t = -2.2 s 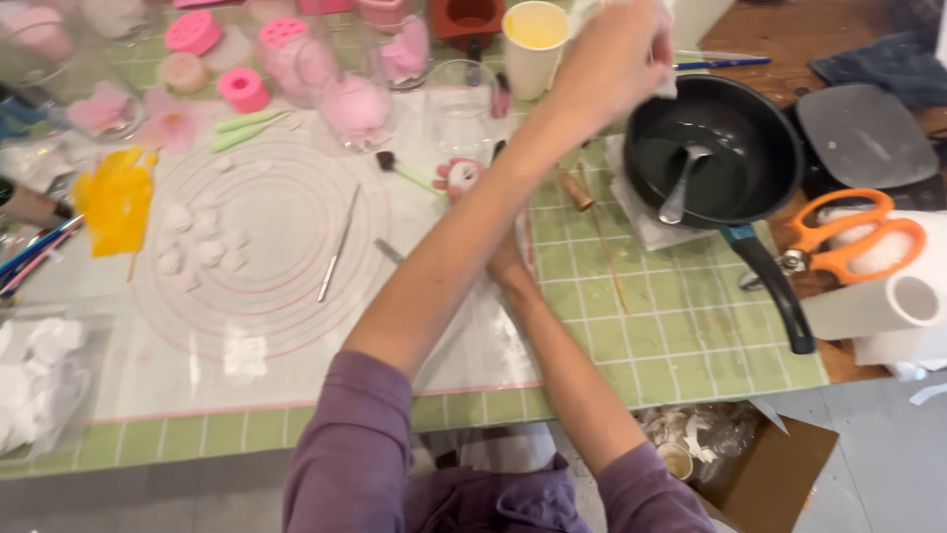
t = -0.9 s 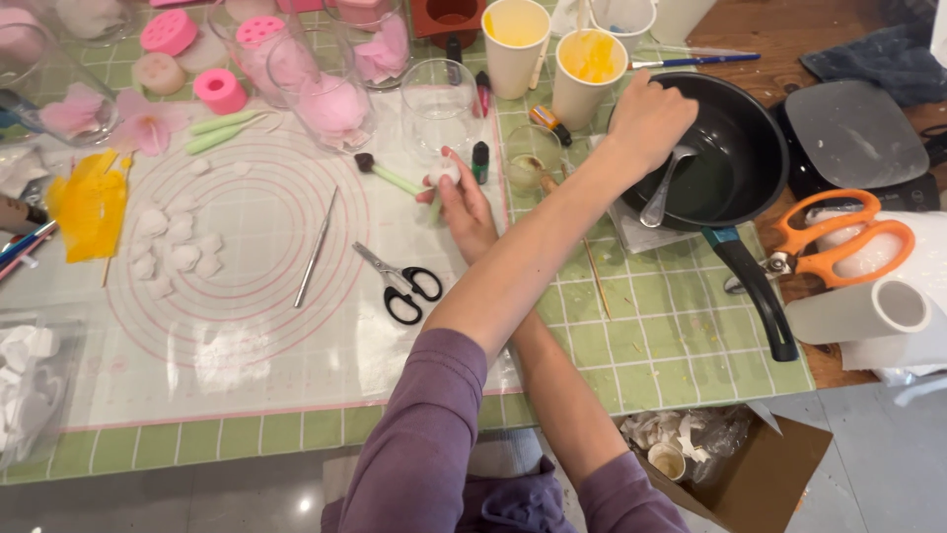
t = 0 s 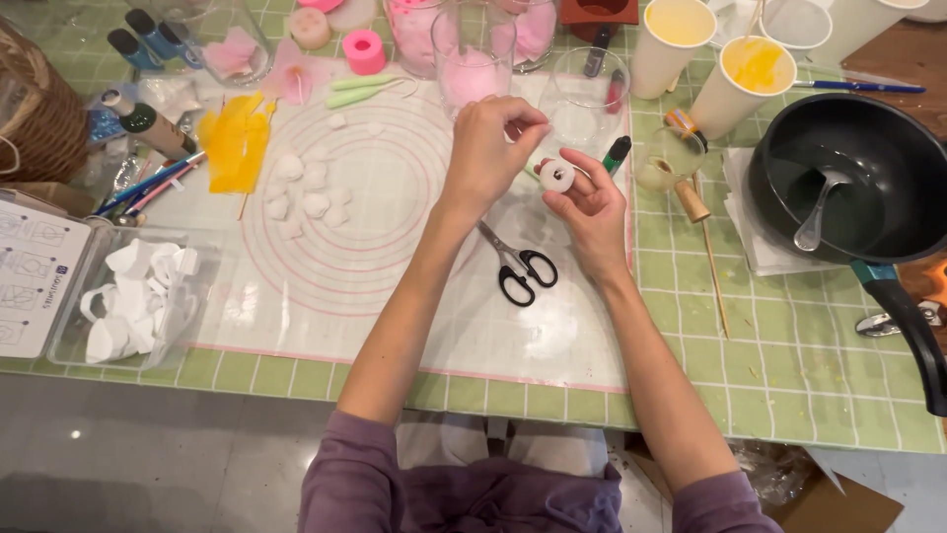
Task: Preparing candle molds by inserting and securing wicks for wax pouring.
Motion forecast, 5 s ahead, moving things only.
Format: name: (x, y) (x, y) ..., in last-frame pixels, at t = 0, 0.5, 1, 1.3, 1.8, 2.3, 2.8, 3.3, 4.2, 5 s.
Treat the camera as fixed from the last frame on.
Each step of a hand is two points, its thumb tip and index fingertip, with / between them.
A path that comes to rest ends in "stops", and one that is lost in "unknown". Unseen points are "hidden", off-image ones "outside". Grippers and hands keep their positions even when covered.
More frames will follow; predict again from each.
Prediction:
small thin white wax petal: (542, 129) hidden hidden hidden hidden hidden (557, 142) (555, 155) (554, 160) hidden
left hand: (544, 125)/(539, 121) (830, 119)/(829, 114) (790, 153)/(800, 156) (780, 159)/(794, 161) (802, 153)/(812, 155) (667, 44)/(662, 44) (555, 129)/(550, 133) (550, 145)/(549, 149) (546, 158)/(559, 148) (535, 163)/(563, 153)
right hand: (545, 196)/(562, 150) (541, 194)/(552, 162) (537, 184)/(545, 155) (535, 186)/(543, 157) (540, 184)/(548, 156) (546, 194)/(569, 149) (552, 188)/(571, 138) (550, 186)/(564, 142) (550, 186)/(566, 144) (550, 187)/(568, 155)

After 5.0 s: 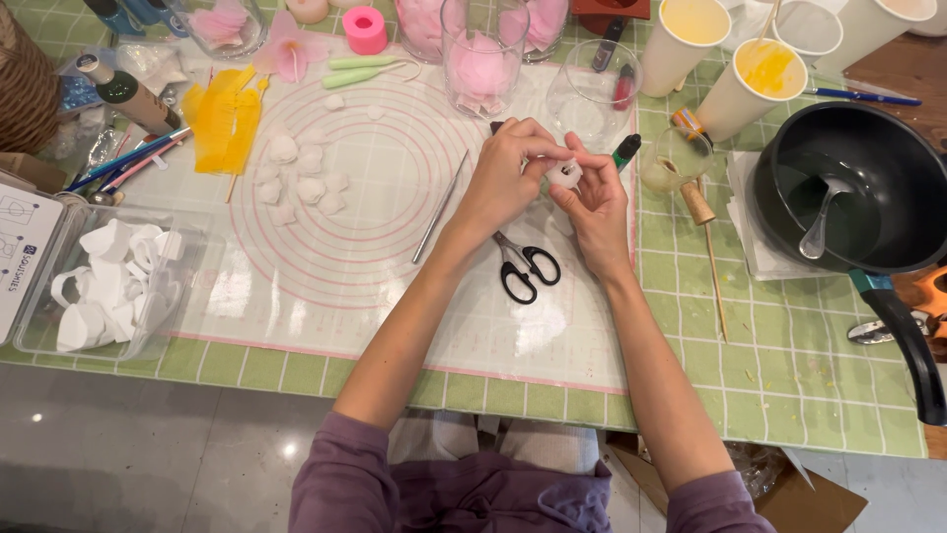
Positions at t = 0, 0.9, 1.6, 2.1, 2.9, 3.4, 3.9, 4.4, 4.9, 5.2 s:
left hand: (539, 164)/(569, 155) (545, 158)/(558, 132) (565, 194)/(576, 133) (552, 173)/(564, 131) (554, 170)/(557, 160) (556, 167)/(558, 164) (556, 168)/(559, 165) (555, 170)/(558, 166) (554, 176)/(568, 139) (557, 171)/(565, 145)

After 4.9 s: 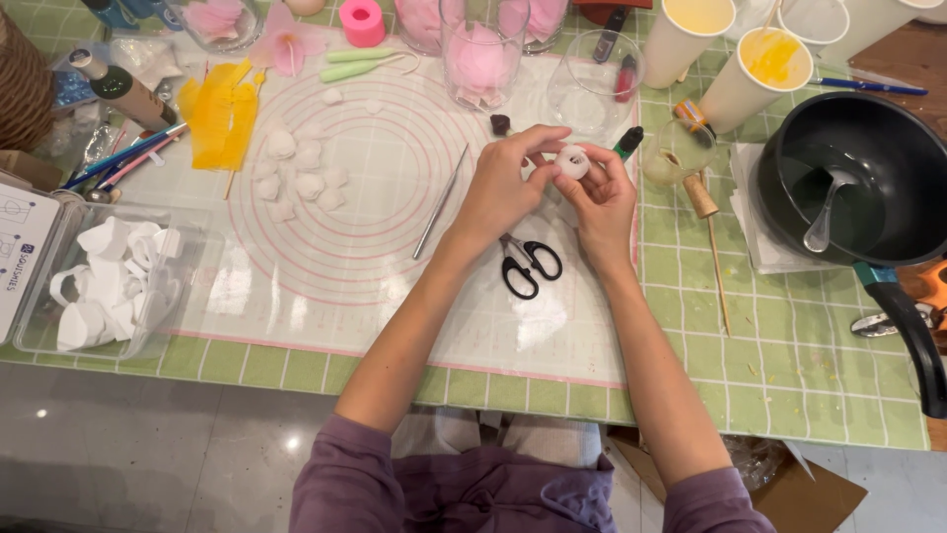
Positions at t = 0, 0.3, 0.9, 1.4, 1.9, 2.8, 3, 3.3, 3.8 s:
left hand: (553, 169)/(567, 131) (556, 164)/(565, 138) (558, 177)/(568, 145) (560, 175)/(566, 143) (560, 174)/(567, 144) (557, 166)/(561, 152) (559, 169)/(559, 155) (560, 169)/(558, 156) (518, 133)/(520, 115)
right hand: (558, 176)/(576, 148) (558, 176)/(580, 148) (555, 179)/(572, 149) (555, 178)/(586, 149) (558, 178)/(584, 153) (550, 191)/(572, 142) (551, 191)/(558, 157) (547, 191)/(558, 157) (540, 187)/(559, 160)

